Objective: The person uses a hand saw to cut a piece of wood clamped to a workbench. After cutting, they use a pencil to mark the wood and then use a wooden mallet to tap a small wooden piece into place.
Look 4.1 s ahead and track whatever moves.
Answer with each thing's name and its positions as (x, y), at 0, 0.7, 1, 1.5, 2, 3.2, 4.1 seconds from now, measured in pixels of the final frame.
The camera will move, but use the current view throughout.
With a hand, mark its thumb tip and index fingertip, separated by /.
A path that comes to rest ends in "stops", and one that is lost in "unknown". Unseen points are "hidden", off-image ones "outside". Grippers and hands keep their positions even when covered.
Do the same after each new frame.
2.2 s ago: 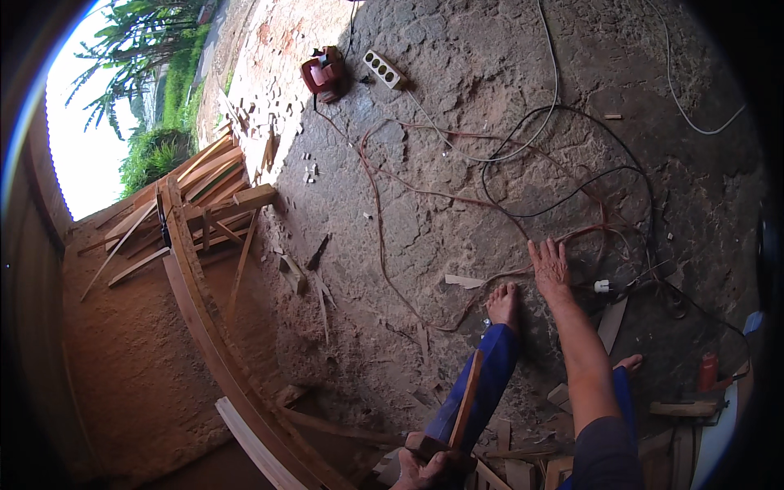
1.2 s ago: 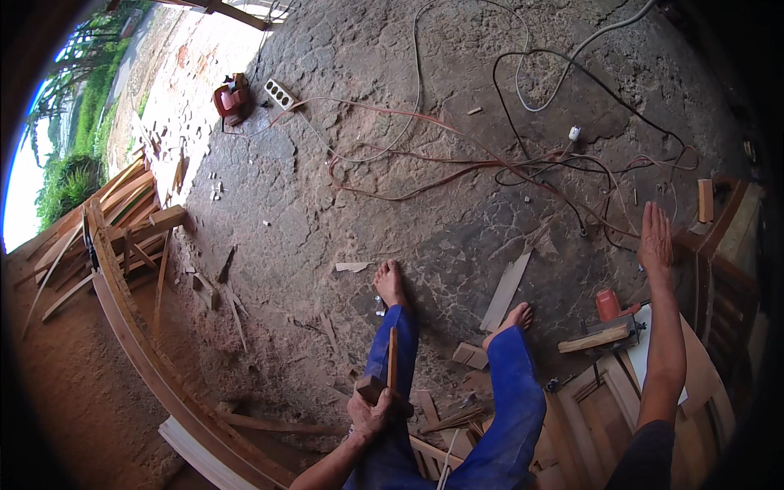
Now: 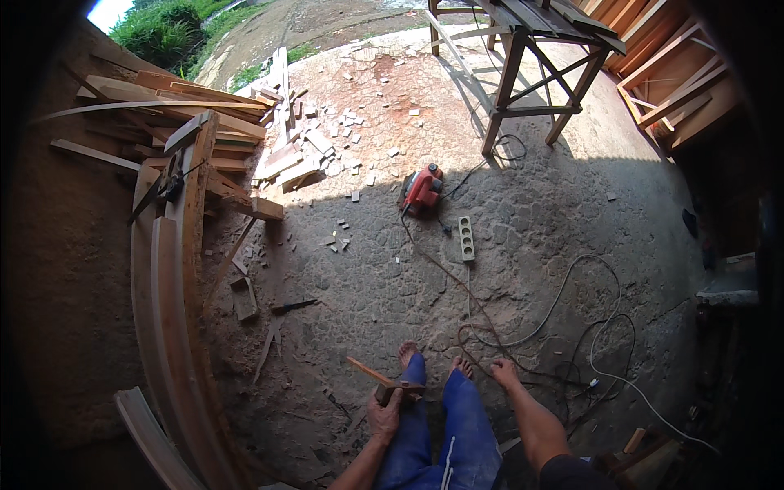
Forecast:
red electric planer: (421, 190) (416, 189) (418, 195) (443, 272) (464, 300) outside (535, 457)
wooden marking gauge: (383, 382) (355, 255) (350, 236) (359, 191) (398, 211) (590, 446) hidden
dark square wooden block: hidden (392, 176) (392, 176) (392, 176) (422, 211) (549, 432) (543, 433)
left hand: (401, 391)/(393, 391) (378, 289)/(368, 279) (369, 265)/(360, 260) (374, 231)/(377, 230) (398, 237)/(397, 236) (558, 437)/(559, 434) (499, 383)/(493, 373)
right hand: (490, 365)/(493, 361) (415, 196)/(430, 194) (426, 201)/(435, 198) (445, 285)/(453, 280) (455, 319)/(467, 316) outside (530, 458)/(531, 460)

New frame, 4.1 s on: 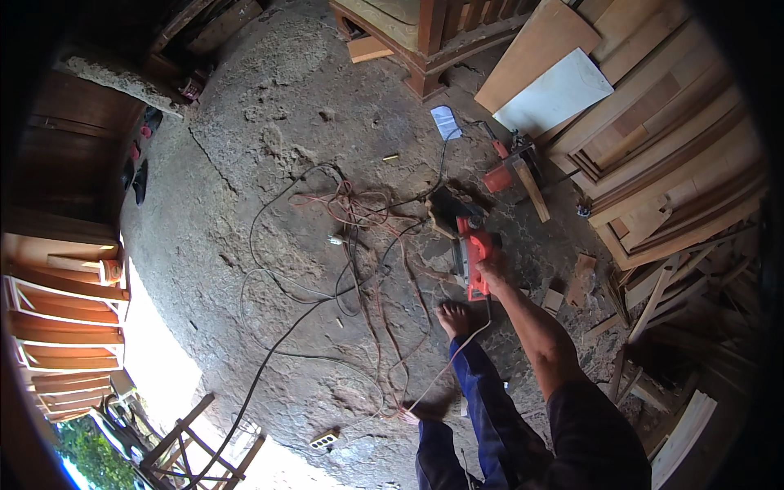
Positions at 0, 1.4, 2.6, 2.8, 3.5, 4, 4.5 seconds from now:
red electric planer: (475, 260) (462, 211) stops
wooden marking gauge: hidden (393, 253) (446, 311) (446, 311) (446, 311) hidden hidden
left hand: (388, 471)/(384, 472) (440, 387)/(417, 371) (369, 472)/(367, 470) (374, 469)/(371, 466) (393, 483)/(389, 472) outside outside
right hand: (479, 263)/(483, 250) (420, 265)/(437, 243) (506, 444)/(510, 440) (510, 434)/(512, 424) (506, 421)/(506, 415) (529, 392)/(525, 390) (390, 478)/(383, 470)

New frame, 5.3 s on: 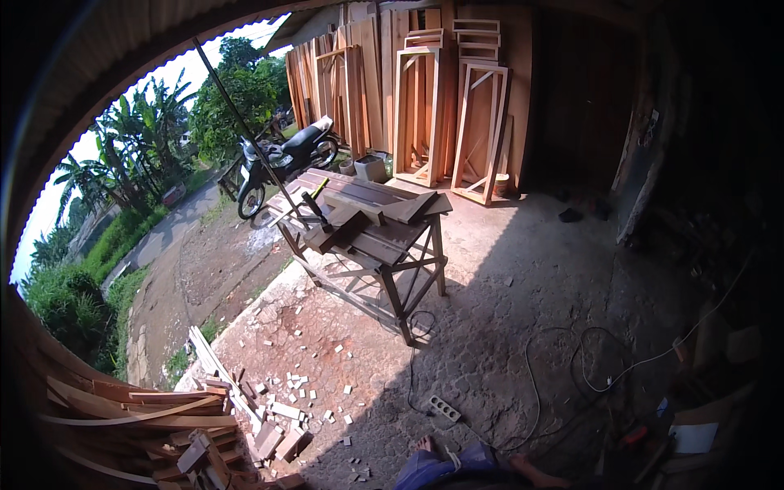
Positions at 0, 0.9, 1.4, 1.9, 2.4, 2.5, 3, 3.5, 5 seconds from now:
left hand: (366, 474)/(368, 475) (411, 385)/(407, 387) (454, 320)/(457, 324) (467, 244)/(469, 247) (442, 231)/(445, 233) (436, 232)/(439, 233) (356, 194)/(355, 200) (323, 164)/(320, 171) (226, 240)/(228, 239)
right hand: (507, 453)/(506, 451) (556, 368)/(555, 370) (541, 256)/(541, 257) (540, 231)/(540, 234) (460, 165)/(460, 168) (449, 165)/(448, 168) (432, 172)/(433, 175) (357, 156)/(358, 159) (248, 194)/(250, 196)

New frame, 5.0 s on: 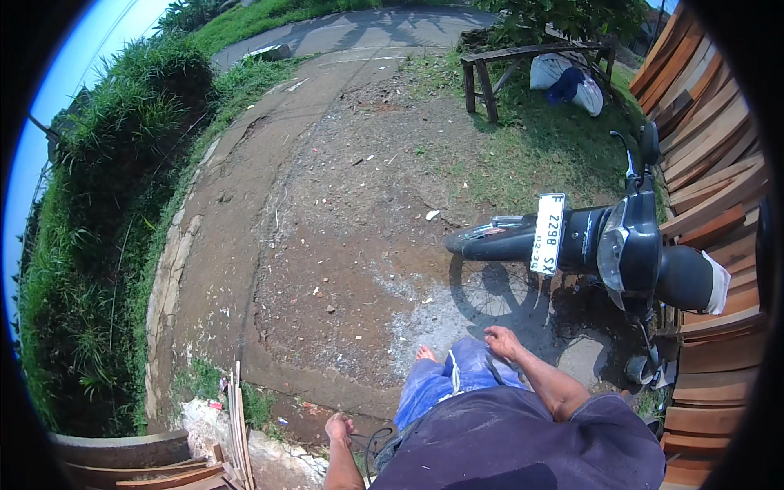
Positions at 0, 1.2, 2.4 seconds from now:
left hand: (338, 415)/(343, 415) (419, 115)/(418, 117) (571, 118)/(569, 120)
right hand: (487, 339)/(486, 331) (471, 219)/(470, 224) (630, 175)/(630, 179)

